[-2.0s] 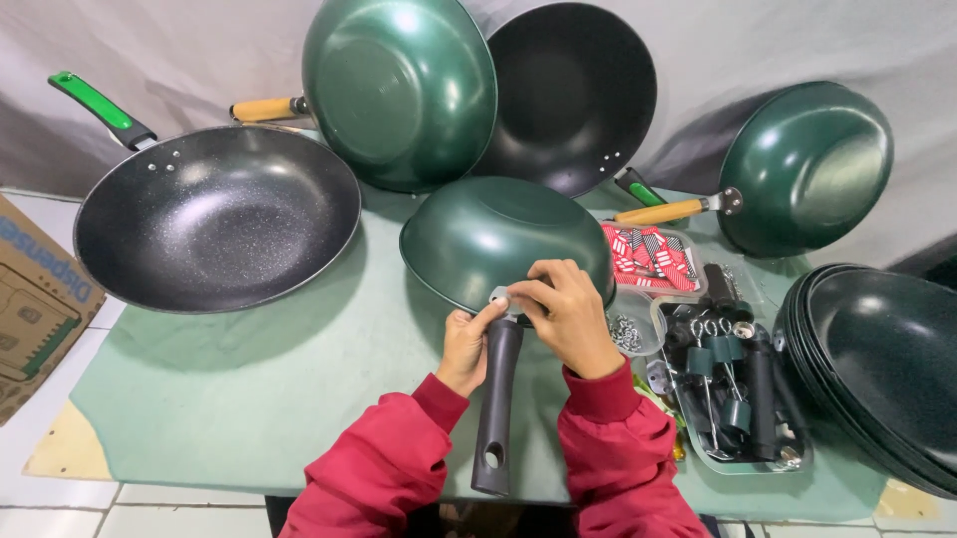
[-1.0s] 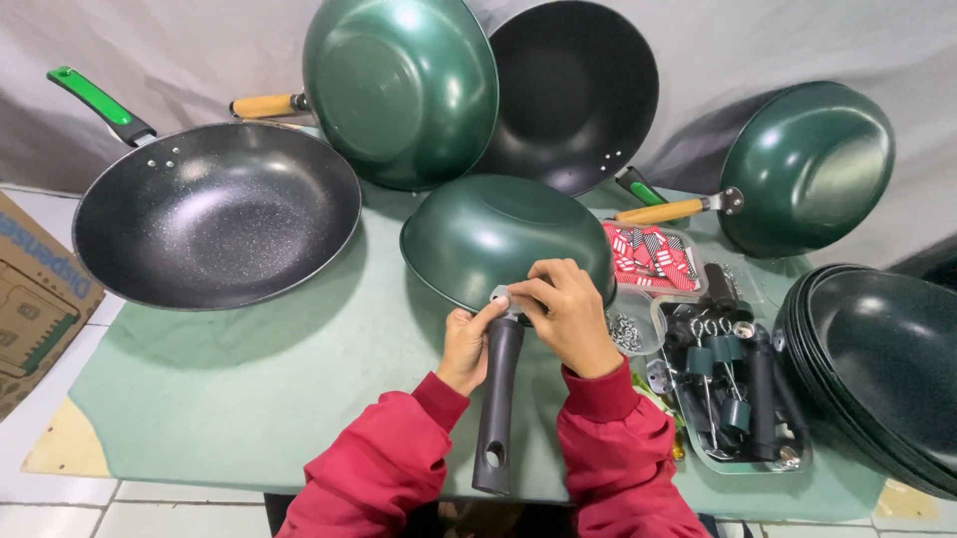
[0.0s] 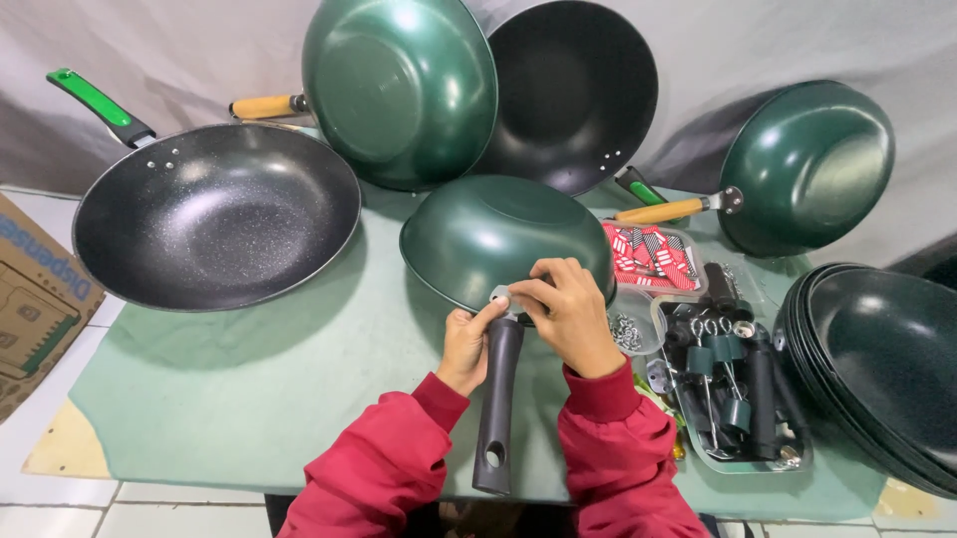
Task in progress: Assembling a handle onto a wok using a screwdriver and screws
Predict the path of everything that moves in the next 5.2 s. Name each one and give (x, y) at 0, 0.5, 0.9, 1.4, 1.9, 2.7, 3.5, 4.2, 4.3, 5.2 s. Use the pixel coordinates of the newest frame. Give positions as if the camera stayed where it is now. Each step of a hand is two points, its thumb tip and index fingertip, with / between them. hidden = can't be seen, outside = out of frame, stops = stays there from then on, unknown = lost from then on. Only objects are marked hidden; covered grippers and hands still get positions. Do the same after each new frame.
right hand: (518, 290)/(515, 292) (518, 289)/(517, 295) (516, 290)/(517, 295) (514, 290)/(517, 296) (515, 289)/(517, 296) (520, 286)/(518, 293) (517, 287)/(519, 293) (542, 293)/(544, 289) (601, 290)/(600, 286) (629, 306)/(625, 305)

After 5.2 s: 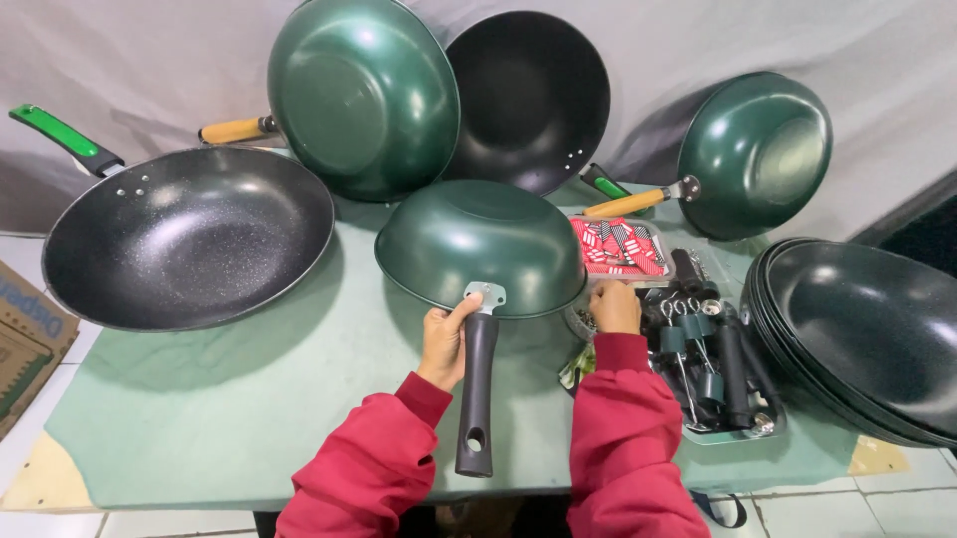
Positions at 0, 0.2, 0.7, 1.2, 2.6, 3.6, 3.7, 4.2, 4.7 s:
right hand: (596, 294)/(592, 294) (575, 307)/(578, 305) (501, 317)/(502, 310) (492, 308)/(493, 289) (597, 308)/(594, 306) (584, 322)/(583, 321) (588, 324)/(587, 318) (583, 315)/(577, 310) (567, 280)/(567, 272)

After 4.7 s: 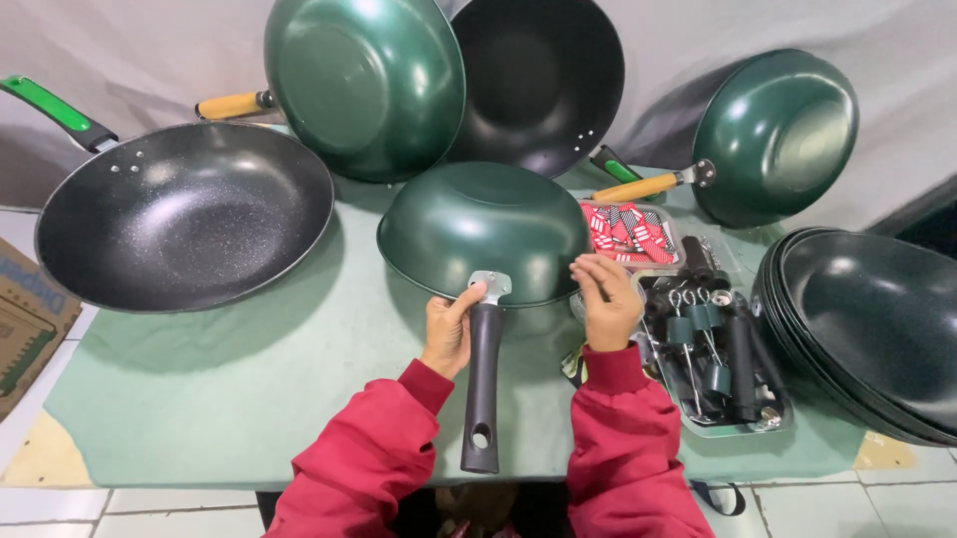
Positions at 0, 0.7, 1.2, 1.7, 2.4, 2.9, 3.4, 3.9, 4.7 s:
small silver fastener: (573, 267) (498, 293) stops
right hand: (578, 268)/(578, 260) (511, 297)/(498, 296) (506, 292)/(504, 283) (504, 295)/(507, 282) (500, 295)/(507, 288) (503, 301)/(515, 290) (506, 302)/(519, 286) (541, 300)/(510, 289) (544, 302)/(514, 300)

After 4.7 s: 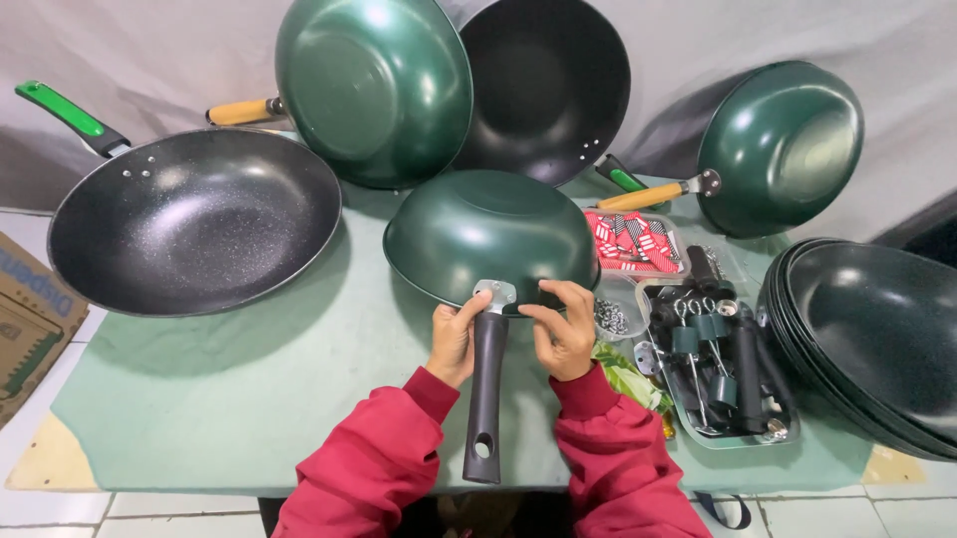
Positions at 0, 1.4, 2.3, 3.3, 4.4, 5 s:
left hand: (488, 302)/(484, 297) (495, 296)/(491, 291) (495, 299)/(492, 297) (495, 299)/(491, 293) (489, 297)/(488, 300) (485, 294)/(471, 319)
right hand: (550, 309)/(520, 307) (514, 302)/(511, 295) stops

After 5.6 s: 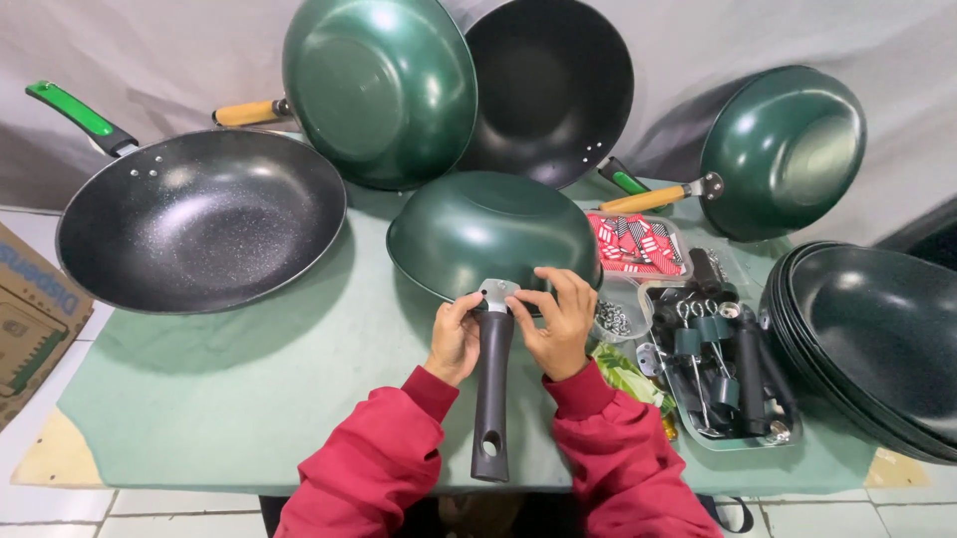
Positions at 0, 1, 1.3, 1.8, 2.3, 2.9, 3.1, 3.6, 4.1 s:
left hand: (484, 293)/(472, 315) (495, 306)/(493, 304) (496, 308)/(493, 307) (488, 301)/(480, 315) (484, 298)/(476, 313) (486, 297)/(491, 290) (489, 302)/(491, 293) stops
right hand: (508, 296)/(521, 295) (600, 308)/(591, 313) (600, 307)/(601, 311) (605, 299)/(606, 294) (538, 332)/(533, 322) (501, 304)/(500, 282) (502, 310)/(499, 290) (584, 411)/(573, 391) (596, 440)/(579, 425)

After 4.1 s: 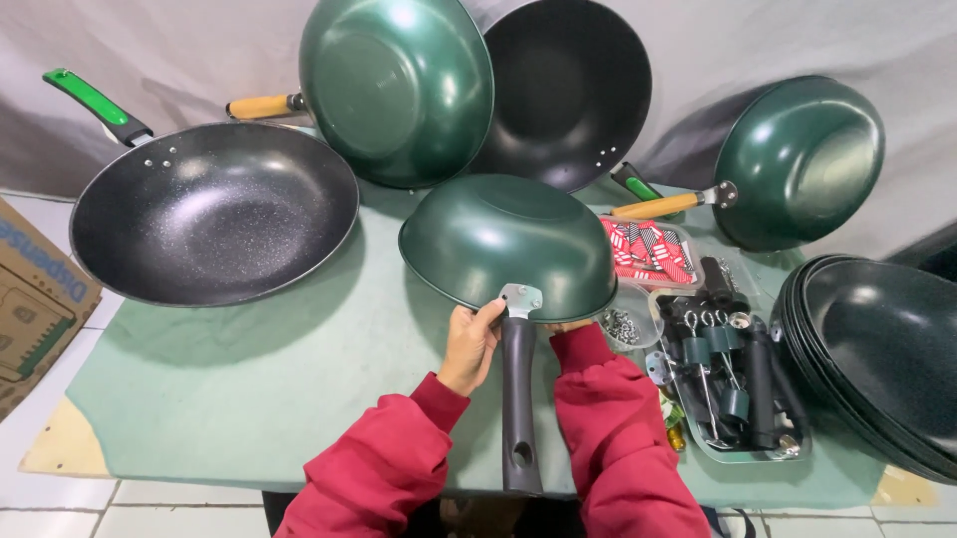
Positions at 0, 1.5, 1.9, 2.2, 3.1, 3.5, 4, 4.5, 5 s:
black handle with metal bracket: (517, 389) (504, 380) (501, 377) (511, 385) (509, 388) stops
small silver fastener: hidden hidden hidden hidden hidden hidden (617, 287) (551, 292) (528, 293)
left hand: (506, 305)/(506, 295) (493, 297)/(486, 276) (489, 295)/(481, 274) (501, 301)/(490, 274) (502, 302)/(492, 287) (503, 303)/(493, 285) (494, 304)/(485, 295) stops
right hand: (607, 446)/(591, 430) (548, 340)/(528, 344) (605, 331)/(588, 336) (621, 304)/(614, 302) (624, 315)/(624, 314) (622, 306)/(620, 309) (627, 303)/(619, 293) (553, 292)/(549, 299) (537, 296)/(530, 285)

